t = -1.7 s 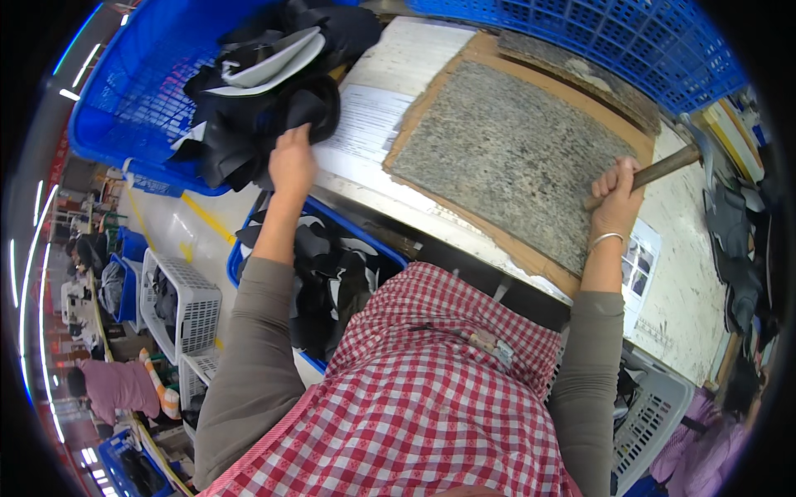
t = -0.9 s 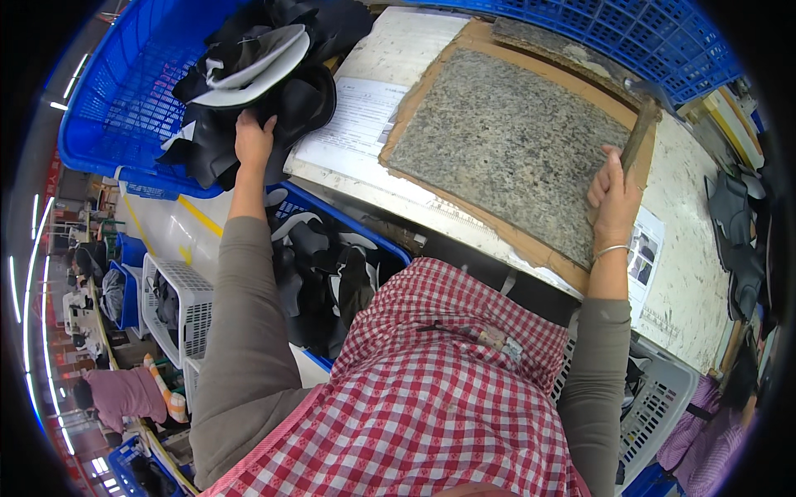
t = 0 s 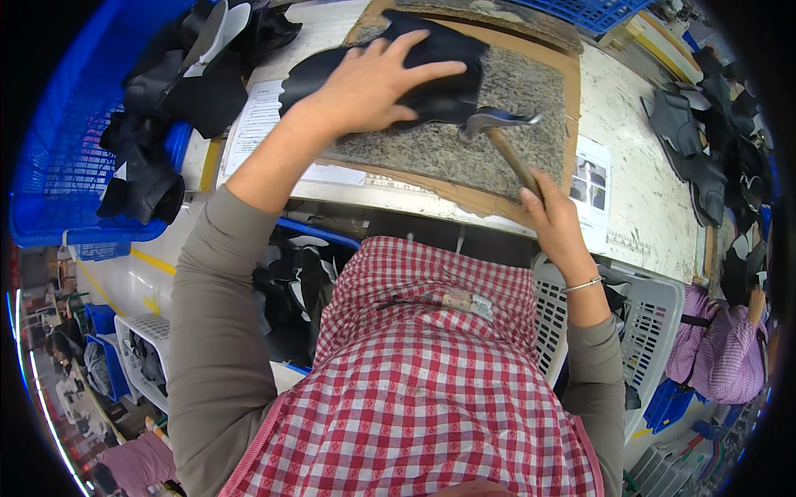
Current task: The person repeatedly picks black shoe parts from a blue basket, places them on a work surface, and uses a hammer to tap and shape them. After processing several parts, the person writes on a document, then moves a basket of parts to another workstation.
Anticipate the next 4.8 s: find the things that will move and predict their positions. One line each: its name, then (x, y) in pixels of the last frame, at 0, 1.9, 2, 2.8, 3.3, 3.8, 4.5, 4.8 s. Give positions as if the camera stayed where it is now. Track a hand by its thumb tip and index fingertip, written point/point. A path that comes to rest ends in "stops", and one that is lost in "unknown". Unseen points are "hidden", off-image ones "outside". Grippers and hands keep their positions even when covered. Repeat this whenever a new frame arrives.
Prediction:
wooden-handled hammer: (510, 154) (465, 111) (473, 104) (523, 137) (533, 127) (494, 153) (419, 222) (469, 190)
black leather shoe upper: (404, 77) (408, 82) (401, 80) (506, 105) (496, 107) (500, 100) (235, 277) hidden
left hand: (411, 103)/(454, 72) (404, 70)/(421, 38) (400, 59)/(419, 34) (492, 77)/(506, 63) (486, 75)/(503, 62) (459, 79)/(481, 59) (257, 321)/(250, 295) (234, 198)/(226, 191)
right hand: (523, 191)/(526, 171) (485, 152)/(503, 145) (497, 151)/(514, 146) (535, 165)/(552, 162) (532, 169)/(547, 160) (514, 186)/(527, 177) (435, 252)/(454, 243) (478, 223)/(495, 224)

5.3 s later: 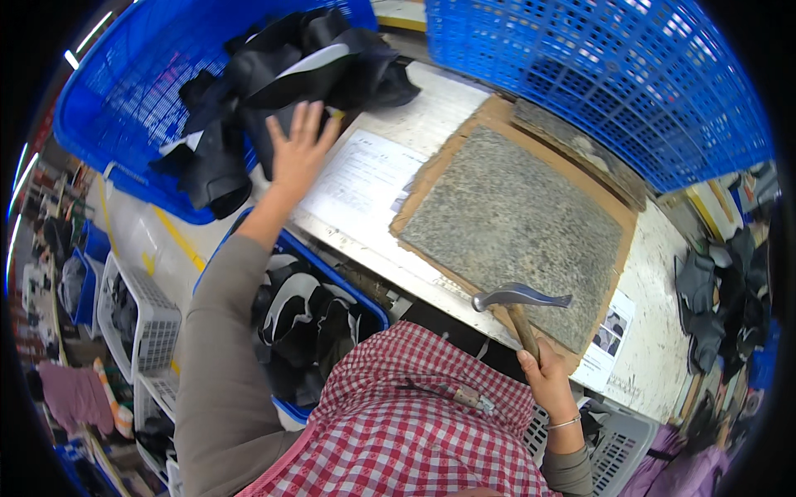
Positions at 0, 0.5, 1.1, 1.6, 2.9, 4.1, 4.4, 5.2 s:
wooden-handled hammer: (524, 328) (537, 333) (551, 282) (554, 237) (569, 267) (596, 287) (580, 281) (531, 296)
black leather shoe upper: (296, 93) (359, 93) (562, 231) (543, 223) (527, 233) (548, 249) (546, 245) (256, 319)
left hand: (316, 144)/(335, 119) (287, 86)/(298, 72) (526, 209)/(551, 200) (555, 195)/(552, 184) (588, 219)/(582, 188) (521, 251)/(540, 204) (513, 262)/(542, 204) (258, 330)/(251, 324)
right hand: (518, 352)/(530, 355) (530, 358)/(538, 358) (556, 319)/(566, 321) (549, 271)/(564, 273) (571, 307)/(583, 305) (579, 318)/(591, 318) (574, 318)/(581, 319) (537, 324)/(548, 326)

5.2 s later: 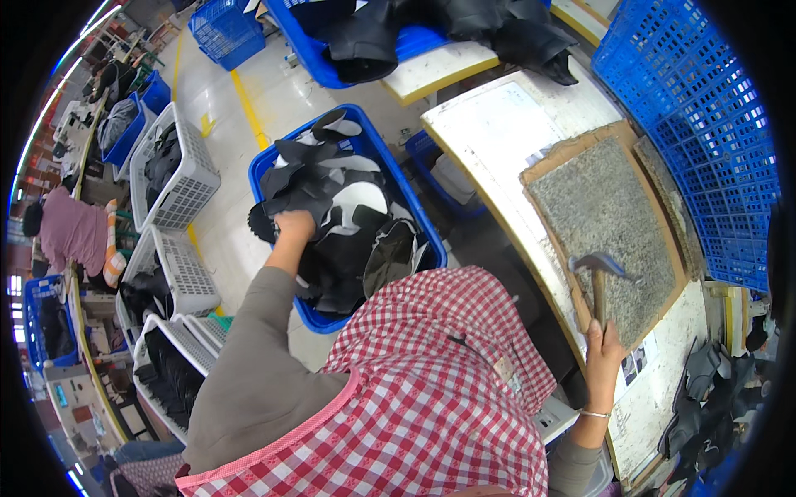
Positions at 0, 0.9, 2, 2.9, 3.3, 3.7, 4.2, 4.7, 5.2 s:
wooden-handled hammer: (599, 296) (597, 315) (619, 350) (627, 297) (642, 306) (621, 320) (629, 349) (614, 326) (628, 317)
black leather shoe upper: (326, 205) (389, 188) hidden hidden hidden hidden hidden hidden hidden
black leather shoe upper: (361, 43) outside (683, 256) (644, 283) (640, 284) (648, 282) (680, 253) (625, 252) (635, 263)
left hand: (310, 221)/(304, 212) (405, 22)/(402, 24) (674, 200)/(698, 202) (660, 274)/(661, 265) (659, 272)/(654, 256) (645, 265)/(666, 251) (719, 176)/(725, 165) (628, 247)/(661, 256) (600, 253)/(633, 239)
right hand: (596, 321)/(600, 329) (588, 337)/(593, 345) (607, 369)/(608, 376) (619, 324)/(627, 334) (623, 330)/(627, 337) (612, 346)/(616, 351) (618, 374)/(619, 372) (603, 346)/(609, 351) (617, 342)/(623, 347)

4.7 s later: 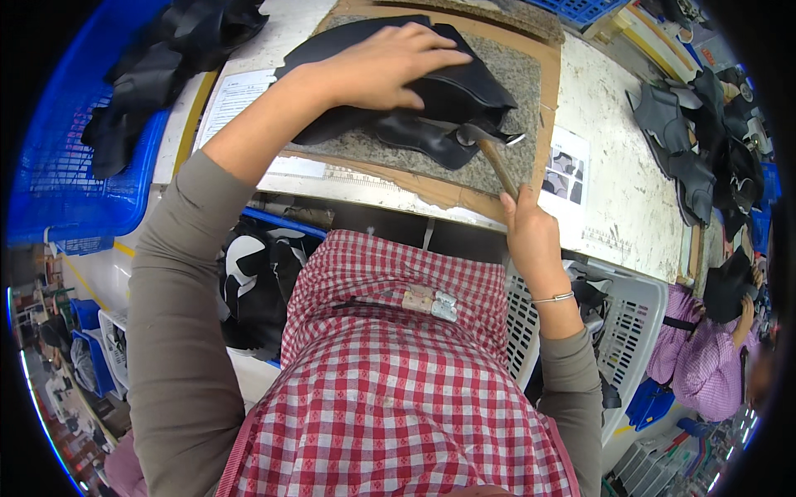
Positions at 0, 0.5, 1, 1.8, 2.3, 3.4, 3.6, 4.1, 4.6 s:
wooden-handled hammer: (498, 164) (498, 145) (516, 122) (447, 146) (412, 170) (474, 150) (470, 139) (477, 106) (454, 104)
black leather shoe upper: (410, 97) (438, 93) (419, 92) (396, 69) (202, 267) hidden hidden hidden hidden
black leather shoe upper: hidden hidden hidden hidden hidden (195, 30) outside (436, 68) (437, 69)
left hand: (420, 87)/(465, 56) (396, 122)/(416, 75) (408, 88)/(404, 64) (367, 105)/(369, 51) (231, 282)/(209, 266) (167, 40)/(162, 18) (277, 22)/outside (434, 44)/(448, 30) (428, 36)/(435, 21)
right hand: (502, 194)/(519, 191) (508, 180)/(525, 177) (505, 163)/(523, 165) (458, 179)/(475, 170) (427, 203)/(452, 204) (479, 184)/(492, 190) (474, 177)/(489, 172) (490, 147)/(510, 149) (468, 125)/(491, 130)

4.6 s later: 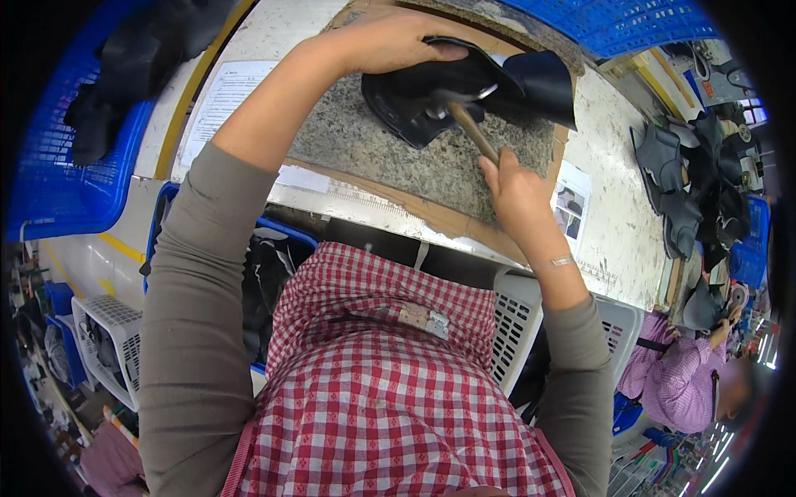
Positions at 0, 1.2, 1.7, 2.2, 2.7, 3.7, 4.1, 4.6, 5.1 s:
wooden-handled hammer: (473, 130) (488, 142) (522, 137) (491, 172) (513, 140) (479, 172) (415, 175) (468, 133) (446, 151)
black leather shoe upper: (460, 89) (463, 76) (426, 125) (490, 105) (427, 124) (113, 286) (244, 299) (232, 320) (232, 320)
black leather shoe upper: hidden hidden hidden hidden hidden hidden hidden (122, 74) (101, 76)
left hand: (459, 54)/(466, 37) (402, 83)/(378, 59) (490, 55)/(506, 39) (451, 75)/(510, 63) (397, 112)/(413, 60) (182, 225)/(149, 199) (279, 313)/(273, 301) (170, 67)/(146, 45) (73, 109)/(73, 102)
right hand: (485, 155)/(505, 162) (492, 177)/(506, 185) (531, 187)/(541, 190) (498, 209)/(515, 204) (505, 181)/(523, 188) (493, 208)/(500, 231) (433, 214)/(456, 224) (471, 162)/(487, 160) (453, 181)/(470, 183)

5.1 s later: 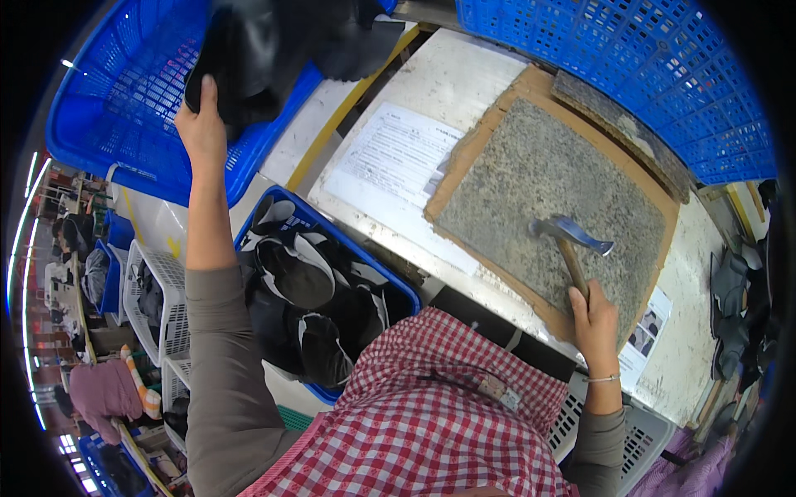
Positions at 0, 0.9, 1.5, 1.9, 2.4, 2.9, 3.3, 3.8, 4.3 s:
wooden-handled hammer: (571, 260) (597, 288) (614, 301) (601, 328) (614, 312) (620, 306) (634, 313) (598, 308) (586, 310)
black leather shoe upper: (255, 56) (615, 250) (615, 253) (635, 232) (588, 254) (609, 259) (608, 261) (610, 249) (274, 267)
left hand: (215, 75)/(214, 67) (627, 221)/(631, 197) (610, 215)/(624, 187) (609, 144)/(599, 109) (605, 248)/(647, 235) (576, 257)/(616, 224) (574, 256)/(612, 223) (567, 258)/(603, 215) (289, 307)/(275, 278)
right hand: (571, 289)/(581, 292) (602, 315)/(616, 312) (611, 327)/(619, 332) (599, 362)/(603, 359) (605, 339)/(611, 344) (614, 336)/(620, 342) (626, 343)/(632, 350) (597, 340)/(604, 336) (579, 350)/(582, 350)

